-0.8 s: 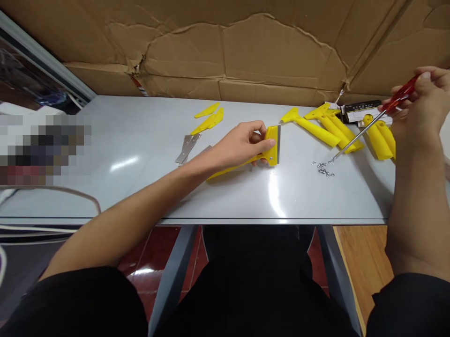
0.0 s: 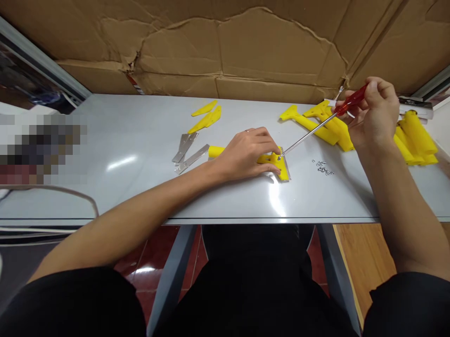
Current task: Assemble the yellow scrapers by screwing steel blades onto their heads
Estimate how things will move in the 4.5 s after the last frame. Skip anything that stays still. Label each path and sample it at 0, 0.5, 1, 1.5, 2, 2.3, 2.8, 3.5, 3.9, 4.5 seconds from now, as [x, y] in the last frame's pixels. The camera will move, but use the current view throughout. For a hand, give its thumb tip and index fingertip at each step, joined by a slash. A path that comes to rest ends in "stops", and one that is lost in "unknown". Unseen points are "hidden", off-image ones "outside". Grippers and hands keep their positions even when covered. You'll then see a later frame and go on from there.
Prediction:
red-handled screwdriver: [332, 116] [335, 114] [333, 113] [334, 111] [334, 111] [335, 109] [334, 107] [337, 106] [338, 104] [359, 85]
left hand: [281, 171]/[279, 158] [259, 142]/[260, 145] [267, 148]/[276, 138] [278, 148]/[275, 140] [282, 149]/[274, 143] [275, 136]/[274, 138] [271, 135]/[270, 136] [267, 133]/[268, 134] [266, 132]/[267, 132] [279, 145]/[282, 117]
right hand: [374, 82]/[366, 82] [380, 81]/[374, 80] [381, 82]/[374, 81] [386, 81]/[378, 81] [387, 80]/[378, 81] [396, 73]/[384, 79] [398, 72]/[387, 78] [401, 69]/[392, 76] [404, 71]/[394, 77] [410, 71]/[417, 73]

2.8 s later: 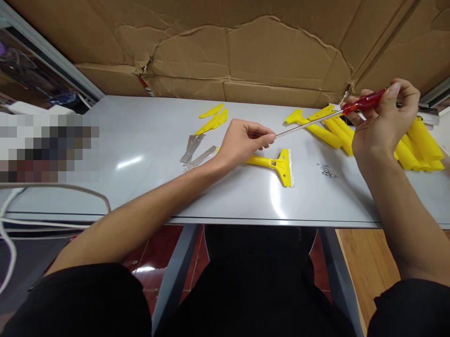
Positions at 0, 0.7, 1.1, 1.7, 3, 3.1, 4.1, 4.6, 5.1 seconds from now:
yellow scraper with steel blade: [259, 161] [259, 161] [259, 161] [259, 161] [244, 140] [244, 140] [245, 139] [249, 142] [248, 136]
red-handled screwdriver: [339, 112] [342, 111] [343, 110] [364, 91] [380, 108] [381, 109] hidden hidden hidden
left hand: [277, 138]/[275, 139] [273, 136]/[273, 138] [272, 135]/[273, 135] [285, 148]/[289, 121] [272, 153]/[271, 164] [272, 154]/[271, 163] [272, 154]/[279, 160] [277, 160]/[284, 166] [275, 157]/[282, 166]
right hand: [404, 80]/[392, 85] [406, 77]/[397, 83] [409, 79]/[399, 85] [415, 79]/[423, 81] outside outside unknown

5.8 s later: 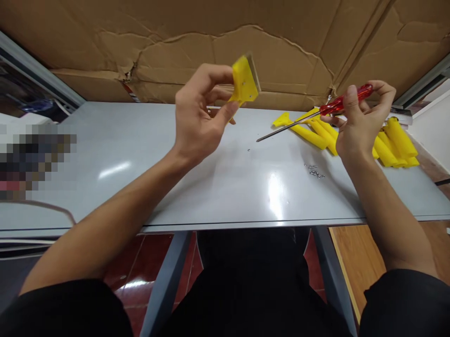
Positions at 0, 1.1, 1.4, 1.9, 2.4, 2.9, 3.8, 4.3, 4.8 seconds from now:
yellow scraper with steel blade: [240, 91] [222, 142] [226, 146] [226, 147] [238, 161] stops
red-handled screwdriver: [318, 113] [301, 125] [307, 120] [324, 112] [332, 108] [333, 107] [330, 107] [331, 107] [355, 94]
left hand: [237, 97]/[243, 82] [231, 122]/[228, 113] [237, 129]/[233, 118] [240, 129]/[236, 118] [259, 148]/[258, 137] [258, 147]/[256, 138] [265, 145]/[255, 140] [270, 142]/[254, 140] [271, 142]/[254, 140]
right hand: [355, 84]/[367, 88] [330, 99]/[343, 99] [336, 97]/[350, 95] [360, 91]/[368, 88] [376, 87]/[379, 85] [376, 86]/[383, 81] [371, 85]/[378, 77] [377, 81]/[384, 82] [407, 74]/[405, 68]

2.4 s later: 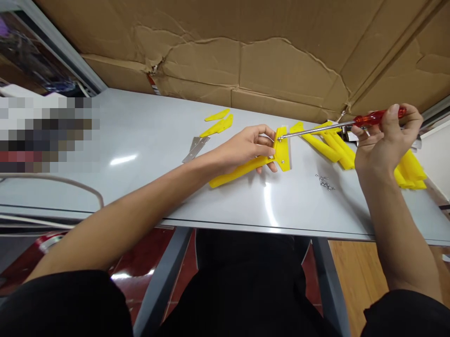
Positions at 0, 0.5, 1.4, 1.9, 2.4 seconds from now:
red-handled screwdriver: [349, 124] [350, 123] [347, 123] [349, 123] [373, 114]
left hand: [277, 153]/[277, 143] [276, 152]/[275, 143] [284, 152]/[274, 146] [289, 149]/[274, 146] [292, 150]/[274, 146]
right hand: [395, 109]/[397, 108] [395, 108]/[401, 105] [392, 108]/[398, 101] [399, 105]/[404, 106] [429, 102]/[424, 96]

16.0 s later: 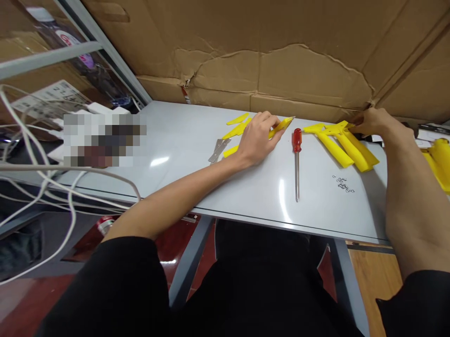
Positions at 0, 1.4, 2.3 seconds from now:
yellow scraper with steel blade: [260, 139] [255, 116] [266, 96]
left hand: [281, 129]/[277, 133] [268, 82]/[266, 105] [259, 59]/[279, 77]

